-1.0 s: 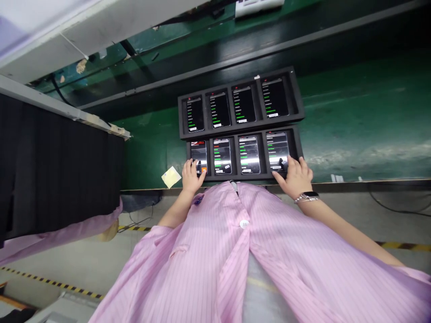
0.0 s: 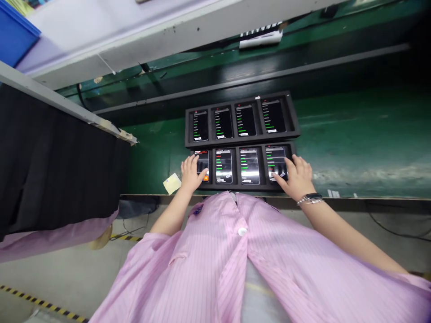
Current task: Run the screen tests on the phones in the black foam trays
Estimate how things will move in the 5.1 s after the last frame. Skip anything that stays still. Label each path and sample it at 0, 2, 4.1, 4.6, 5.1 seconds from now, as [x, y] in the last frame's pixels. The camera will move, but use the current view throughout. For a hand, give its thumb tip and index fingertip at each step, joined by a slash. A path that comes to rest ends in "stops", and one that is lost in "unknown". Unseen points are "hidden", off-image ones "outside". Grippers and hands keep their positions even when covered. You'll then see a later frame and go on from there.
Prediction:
left hand: [204, 169]/[197, 158] [210, 169]/[209, 163] unknown
right hand: [274, 174]/[284, 159] [271, 168]/[267, 164] [270, 174]/[275, 167] [267, 168]/[268, 168] [276, 166]/[271, 165]

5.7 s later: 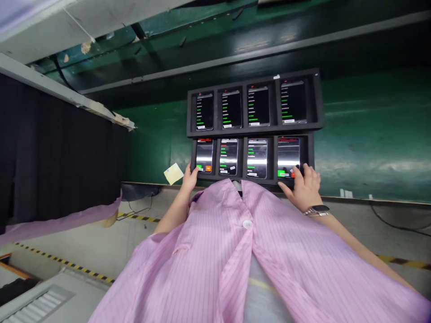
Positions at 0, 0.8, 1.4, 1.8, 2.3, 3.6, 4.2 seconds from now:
left hand: [196, 167]/[194, 162] [195, 166]/[192, 161] [213, 173]/[206, 161] [220, 176]/[218, 165] [219, 177]/[221, 169] [202, 174]/[195, 163] [202, 174]/[197, 164]
right hand: [280, 182]/[291, 166] [276, 183]/[286, 169] [277, 182]/[280, 173] [261, 184]/[262, 171] [253, 183]/[253, 170] [274, 186]/[288, 167] [275, 183]/[288, 166]

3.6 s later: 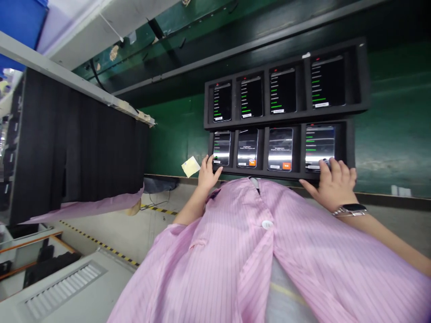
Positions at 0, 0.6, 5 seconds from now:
left hand: [220, 167]/[213, 156] [220, 167]/[214, 157] [221, 146]/[218, 135]

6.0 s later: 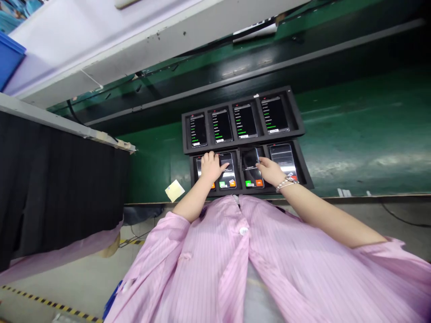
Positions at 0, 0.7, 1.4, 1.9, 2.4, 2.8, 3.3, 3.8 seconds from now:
left hand: [226, 163]/[217, 154] [228, 175]/[228, 162] unknown
right hand: [256, 164]/[254, 160] [304, 177]/[306, 171] [290, 180]/[295, 171] [283, 186]/[292, 170] [273, 195]/[281, 176] [297, 176]/[302, 175] [292, 184]/[305, 178] [276, 196]/[279, 180]

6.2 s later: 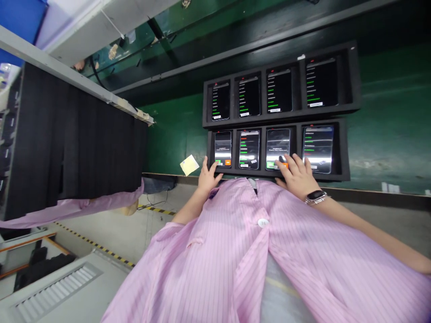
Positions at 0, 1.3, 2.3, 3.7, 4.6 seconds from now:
left hand: [220, 174]/[216, 162] [245, 156]/[243, 144] [226, 158]/[218, 146] [219, 164]/[211, 153] [246, 134]/[245, 132]
right hand: [277, 177]/[275, 161] [279, 161]/[286, 147] [300, 164]/[312, 149] unknown

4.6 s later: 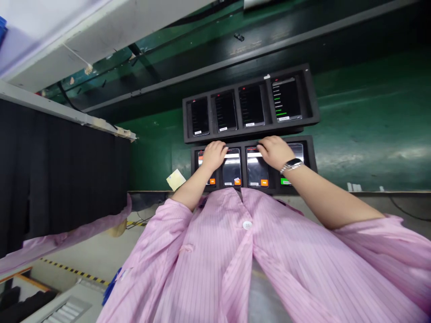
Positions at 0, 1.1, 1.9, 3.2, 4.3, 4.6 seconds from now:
left hand: [226, 146]/[225, 144] [188, 174]/[189, 174] [203, 184]/[190, 175] [212, 178]/[204, 166] stops
right hand: [259, 144]/[257, 141] [325, 170]/[320, 172] [284, 185]/[301, 169] [251, 179]/[256, 163] [275, 182]/[284, 167] [288, 179]/[302, 165]

